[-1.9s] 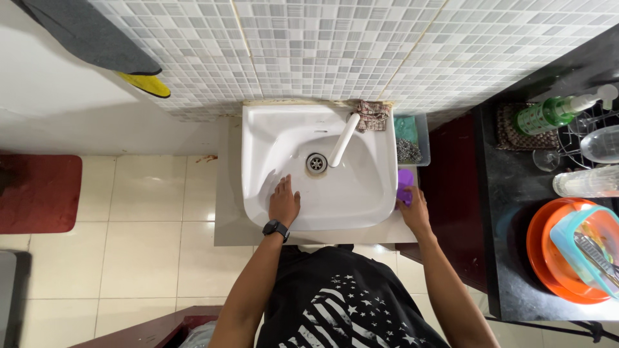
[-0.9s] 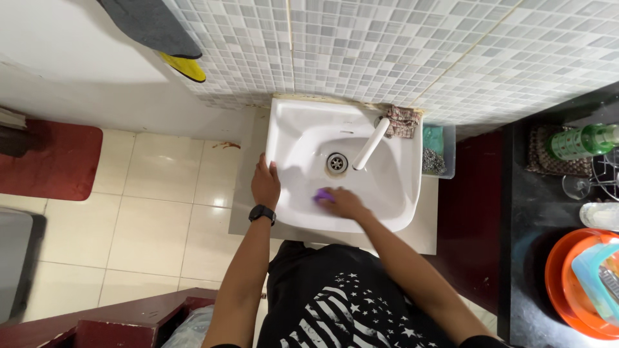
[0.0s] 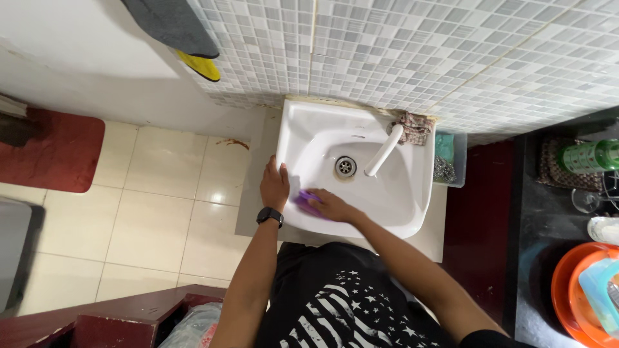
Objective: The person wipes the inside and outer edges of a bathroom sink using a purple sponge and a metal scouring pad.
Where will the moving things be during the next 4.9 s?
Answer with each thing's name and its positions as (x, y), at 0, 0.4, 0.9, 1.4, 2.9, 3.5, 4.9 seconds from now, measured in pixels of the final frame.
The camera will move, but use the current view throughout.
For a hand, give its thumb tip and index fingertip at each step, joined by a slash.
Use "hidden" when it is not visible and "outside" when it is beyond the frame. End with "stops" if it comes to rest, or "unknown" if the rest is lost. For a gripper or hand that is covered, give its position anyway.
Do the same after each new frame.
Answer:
purple scrubbing sponge: (308, 200) (354, 187) (365, 195) (319, 196) (352, 206) (341, 215) (340, 217)
right hand: (309, 201)/(307, 191) (353, 194)/(357, 181) (364, 202)/(357, 187) (323, 201)/(317, 186) (352, 212)/(347, 197) (341, 228)/(336, 207) (345, 226)/(333, 210)

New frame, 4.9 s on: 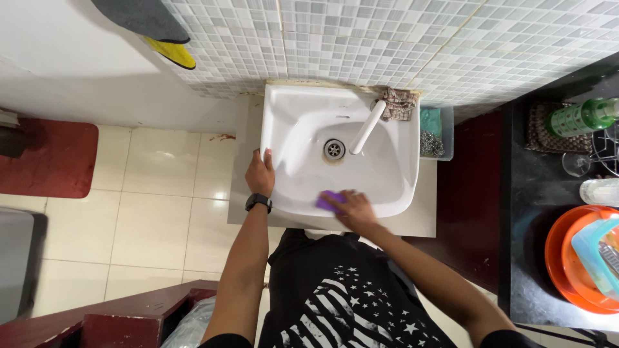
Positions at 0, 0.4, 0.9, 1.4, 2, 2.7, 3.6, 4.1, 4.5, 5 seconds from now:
purple scrubbing sponge: (330, 201) (329, 196) (369, 186) (319, 194) (317, 191) (314, 192) (359, 180) (315, 192) (329, 167) (362, 156)
right hand: (336, 210)/(322, 194) (326, 207)/(322, 186) (363, 196)/(361, 178) (318, 200)/(315, 186) (319, 192)/(320, 184) (321, 194)/(312, 184) (358, 186)/(352, 175) (318, 195)/(307, 186) (331, 180)/(324, 163) (359, 170)/(360, 157)

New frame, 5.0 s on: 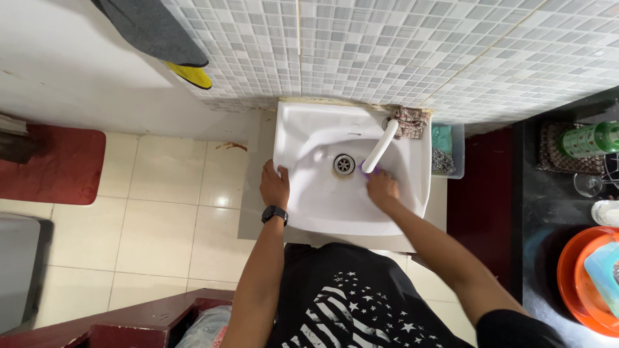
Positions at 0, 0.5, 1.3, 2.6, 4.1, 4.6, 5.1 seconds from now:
purple scrubbing sponge: (370, 170) (360, 167) (334, 159) (325, 202) (310, 190) (315, 178) (339, 169)
right hand: (368, 184)/(369, 171) (362, 181)/(363, 162) (327, 168)/(341, 143) (328, 208)/(322, 195) (309, 199)/(305, 186) (318, 189)/(316, 170) (336, 180)/(335, 160)

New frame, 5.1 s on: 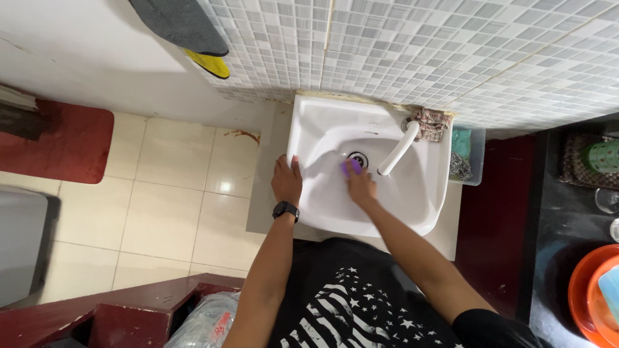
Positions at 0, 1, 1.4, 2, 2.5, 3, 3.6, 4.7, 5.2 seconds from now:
purple scrubbing sponge: (352, 168) (370, 164) (328, 185) (330, 178) (323, 169) (339, 160) (328, 173) (383, 198) (330, 201)
right hand: (348, 179)/(348, 159) (369, 175)/(366, 156) (337, 197)/(327, 177) (337, 191)/(326, 170) (318, 178)/(327, 158) (331, 167)/(339, 145) (331, 183)/(328, 158) (375, 206)/(372, 190) (326, 209)/(323, 191)

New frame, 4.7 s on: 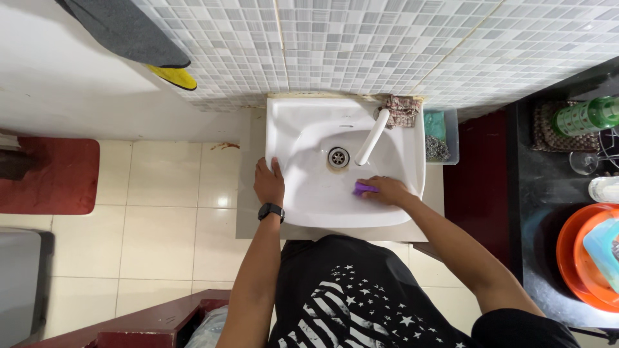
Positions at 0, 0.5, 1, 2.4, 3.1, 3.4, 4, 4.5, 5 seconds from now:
purple scrubbing sponge: (366, 189) (313, 197) (296, 169) (277, 124) (326, 114) (300, 119) (284, 123) (288, 124) (290, 127)
right hand: (359, 197)/(354, 182) (311, 205)/(306, 188) (291, 178)/(287, 161) (277, 132)/(275, 116) (319, 118)/(320, 100) (298, 120)/(303, 116) (285, 134)/(281, 116) (290, 135)/(287, 120) (290, 138)/(283, 123)

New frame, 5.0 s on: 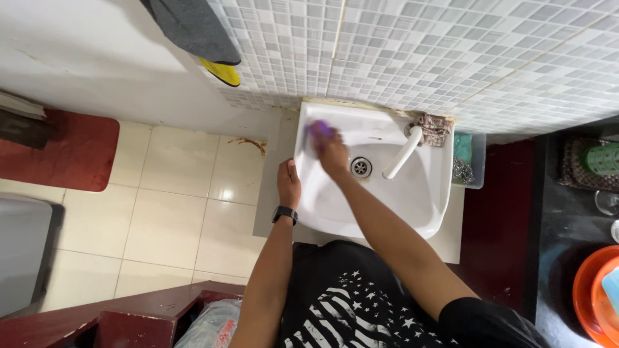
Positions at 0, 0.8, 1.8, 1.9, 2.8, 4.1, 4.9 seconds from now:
purple scrubbing sponge: (320, 131) (313, 159) (380, 196) (362, 198) (332, 209) (333, 206) (376, 206)
right hand: (319, 142)/(314, 127) (309, 172)/(305, 154) (375, 198)/(379, 192) (359, 200)/(359, 193) (333, 213)/(333, 201) (339, 209)/(333, 197) (379, 216)/(370, 207)

